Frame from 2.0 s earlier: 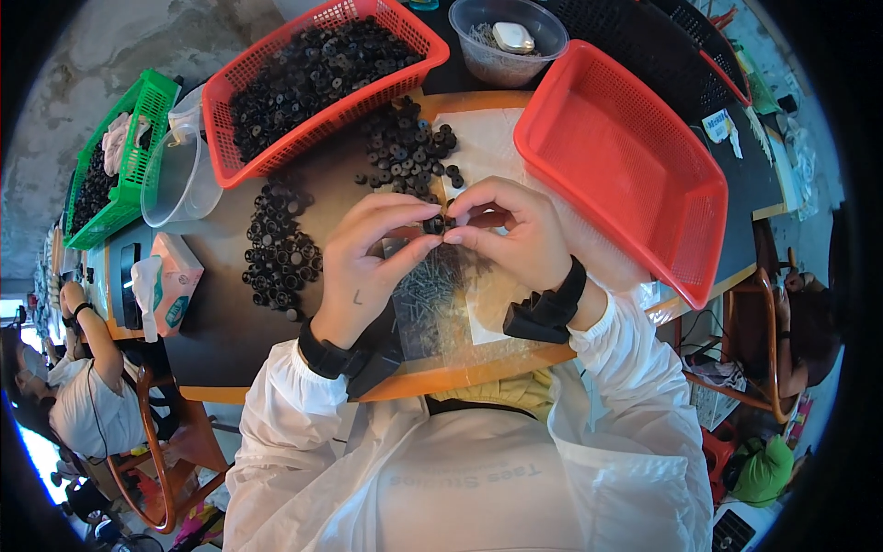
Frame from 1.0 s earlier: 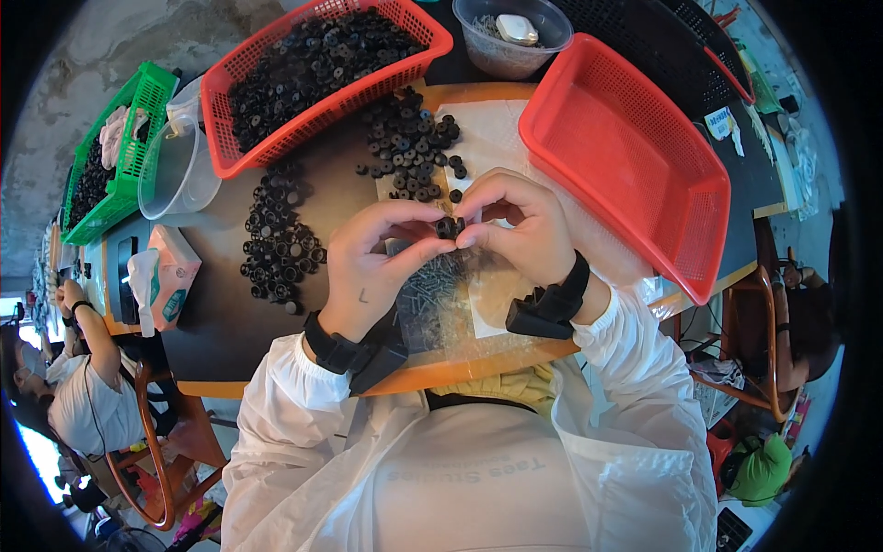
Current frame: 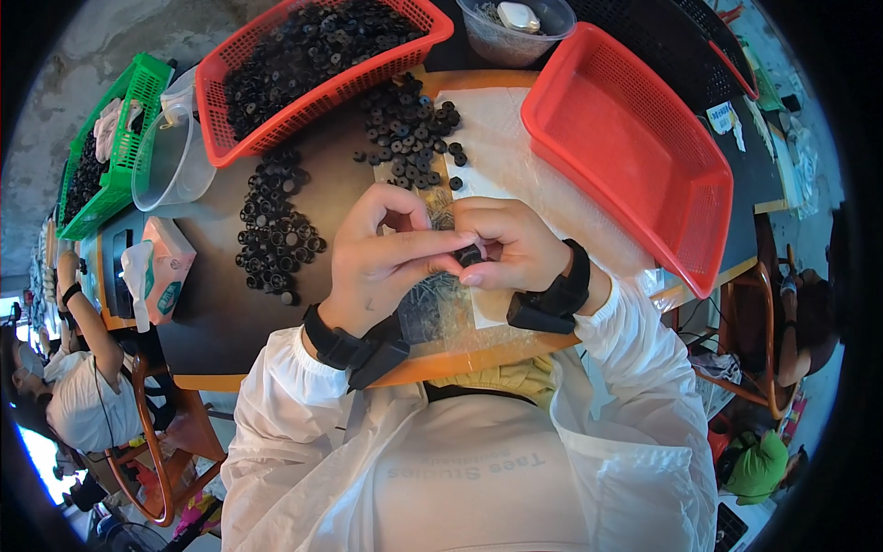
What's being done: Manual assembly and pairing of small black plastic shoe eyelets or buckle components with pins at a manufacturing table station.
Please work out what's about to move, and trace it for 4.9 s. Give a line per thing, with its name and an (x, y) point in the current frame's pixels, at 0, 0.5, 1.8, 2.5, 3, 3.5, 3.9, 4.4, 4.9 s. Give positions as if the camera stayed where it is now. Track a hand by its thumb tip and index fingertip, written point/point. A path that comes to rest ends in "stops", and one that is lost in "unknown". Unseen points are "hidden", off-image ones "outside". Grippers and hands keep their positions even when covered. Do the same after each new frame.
black plastic round fastener: (468, 255) (481, 273) (610, 130) stops
black plastic disc: hidden hidden (458, 178) (439, 179) (434, 190) (431, 201) (447, 197) (460, 185) (454, 170)
left hand: (455, 267)/(464, 228) (464, 280)/(465, 233) (393, 218)/(390, 206) (399, 218)/(396, 206) (407, 205)/(409, 191) (411, 211)/(417, 197) (425, 213)/(430, 194) (414, 208)/(410, 178) (311, 254)/(307, 231)
right hand: (454, 286)/(465, 256) (460, 302)/(493, 274) (468, 191)/(464, 172) (446, 199)/(432, 175) (441, 205)/(432, 179) (437, 217)/(423, 188) (448, 216)/(432, 185) (462, 199)/(460, 175) (461, 181)/(455, 160)

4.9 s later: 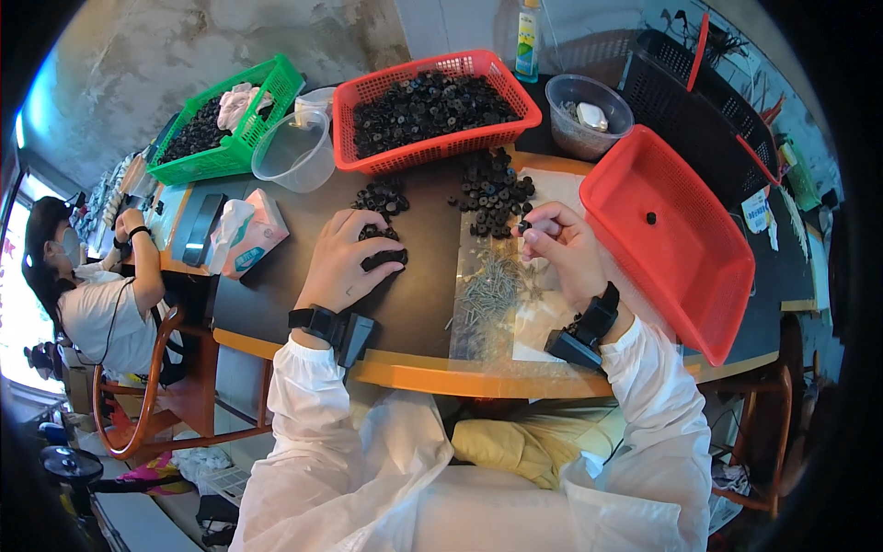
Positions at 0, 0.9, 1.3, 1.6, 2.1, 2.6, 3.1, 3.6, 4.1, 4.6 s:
black plastic disc: (524, 226) (513, 229) (505, 247) (505, 249) (502, 254) (500, 257) (499, 264) (496, 265) (498, 271) (502, 282)
black plastic cap: hidden (487, 225) (495, 248) (495, 249) (488, 251) (490, 255) (493, 261) (493, 261) (496, 269) (501, 282)
left hand: (392, 267)/(396, 245) (488, 237)/(493, 206) (492, 259)/(494, 233) (493, 260)/(493, 233) (490, 260)/(488, 230) (491, 263)/(491, 236) (491, 268)/(493, 243) (491, 268)/(496, 244) (491, 277)/(503, 253) (491, 291)/(502, 255)
right hand: (528, 235)/(527, 219) (518, 238)/(518, 219) (509, 257)/(508, 235) (508, 260)/(508, 239) (504, 263)/(508, 244) (504, 266)/(508, 247) (504, 274)/(515, 255) (504, 279)/(515, 266) (495, 286)/(495, 261) (495, 301)/(502, 286)

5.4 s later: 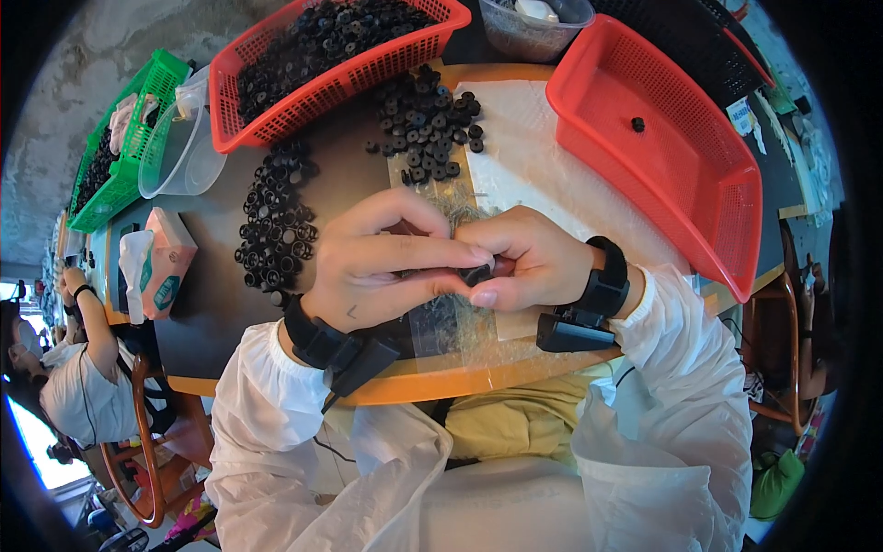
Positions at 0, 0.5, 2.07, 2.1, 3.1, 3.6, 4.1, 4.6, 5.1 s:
black plastic disc: (477, 273) (481, 287) (616, 97) stops
black plastic cap: (475, 273) (481, 287) (616, 97) stops
black plastic disc: hidden hidden hidden hidden (455, 212) (456, 213) (459, 201) (466, 191) (463, 190)
left hand: (462, 298)/(473, 253) (473, 322)/(472, 235) (416, 219)/(426, 202) (417, 220)/(426, 203) (427, 214)/(426, 202) (430, 221)/(426, 205) (438, 208)/(433, 196) (308, 170)/(293, 156) (424, 210)/(417, 170)
right hand: (468, 304)/(461, 287) (466, 317)/(482, 299) (489, 182)/(480, 159) (490, 181)/(481, 158) (471, 226)/(464, 186) (475, 226)/(466, 200) (466, 220)/(460, 187) (475, 205)/(472, 179) (469, 207)/(468, 180)

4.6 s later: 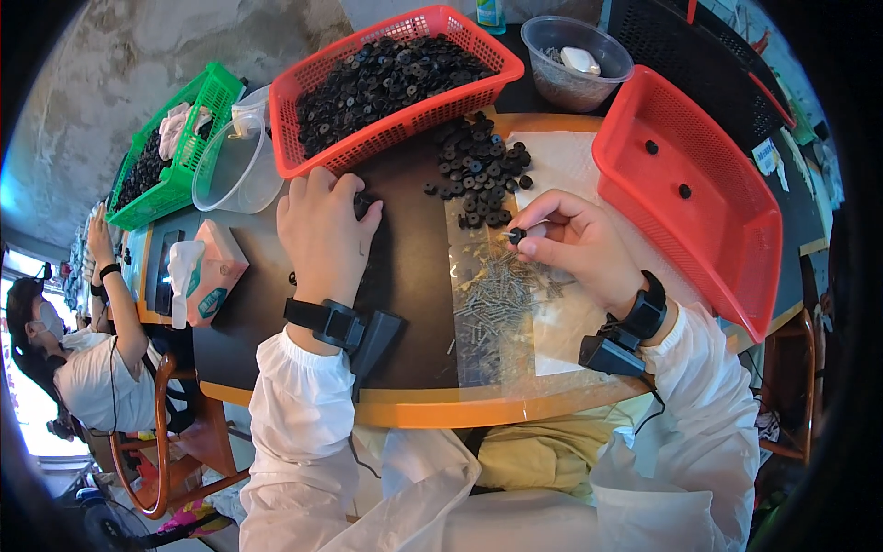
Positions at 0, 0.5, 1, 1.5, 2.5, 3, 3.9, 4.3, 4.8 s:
black plastic disc: (516, 236) (511, 235) (498, 255) (497, 261) (497, 269) (496, 263) (513, 300) (514, 304) (516, 311)
black plastic cap: hidden (476, 236) (482, 254) (485, 262) (487, 269) (487, 261) (508, 299) (509, 303) (512, 311)
left hand: (368, 203)/(354, 188) (477, 251)/(474, 214) (496, 278)/(489, 235) (496, 285)/(489, 244) (493, 292)/(482, 250) (500, 283)/(496, 244) (519, 326)/(514, 279) (522, 320)/(519, 278) (530, 344)/(530, 286)
right hand: (524, 250)/(522, 226) (518, 251)/(519, 226) (514, 266)/(511, 242) (513, 272)/(507, 248) (511, 283)/(514, 246) (516, 276)/(529, 199) (523, 294)/(514, 314) (523, 295)/(511, 314) (523, 309)/(490, 311)

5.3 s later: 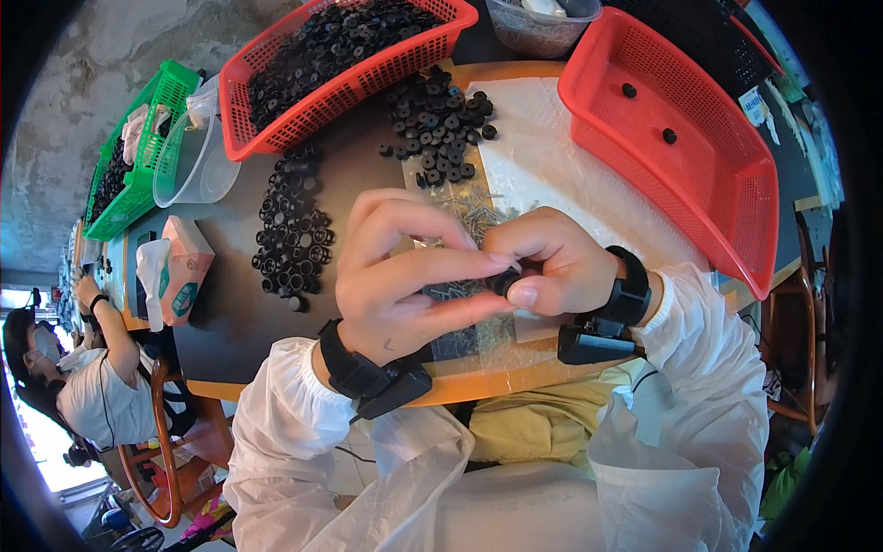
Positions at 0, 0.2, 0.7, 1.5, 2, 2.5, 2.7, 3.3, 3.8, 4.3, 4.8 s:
black plastic disc: (506, 282) (520, 292) (501, 288) (498, 294) (495, 294) (492, 276) (560, 150) (691, 164) stops
black plastic cap: (502, 282) (517, 292) (498, 288) (497, 295) (493, 294) (491, 276) (560, 150) (691, 164) stops
left hand: (499, 297)/(496, 258) (501, 310)/(507, 277) (495, 308)/(500, 271) (496, 311)/(493, 277) (488, 306)/(498, 277) (492, 306)/(503, 273) (416, 230)/(417, 215) (439, 234)/(442, 212) (443, 237)/(440, 218) stops
right hand: (497, 305)/(506, 291) (506, 322)/(518, 302) (495, 319)/(511, 296) (498, 351)/(506, 296) (503, 341)/(503, 293) (496, 308)/(495, 269) (567, 163)/(565, 127) (487, 187)/(477, 166) (493, 202)/(471, 173) (487, 205)/(465, 177) (491, 206)/(462, 175)

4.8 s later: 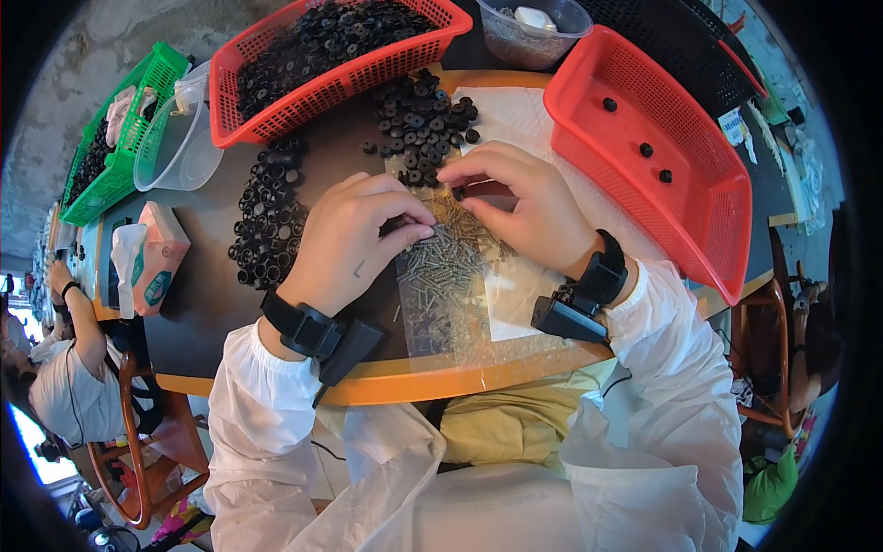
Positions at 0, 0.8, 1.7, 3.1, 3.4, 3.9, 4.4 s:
black plastic disc: (458, 192) (455, 202) (468, 200) (451, 205) (448, 218) (446, 226) (454, 232)
left hand: (419, 237)/(419, 220) (434, 220)/(429, 207) (429, 217)/(410, 186) (437, 241)/(427, 198) (438, 244)/(420, 199) (438, 253)/(430, 205) (451, 259)/(433, 210)
right hand: (470, 207)/(445, 175) (462, 212)/(443, 189) (470, 214)/(468, 187) (460, 219)/(451, 192) (452, 236)/(453, 208) (450, 251)/(448, 214) (456, 255)/(463, 218)

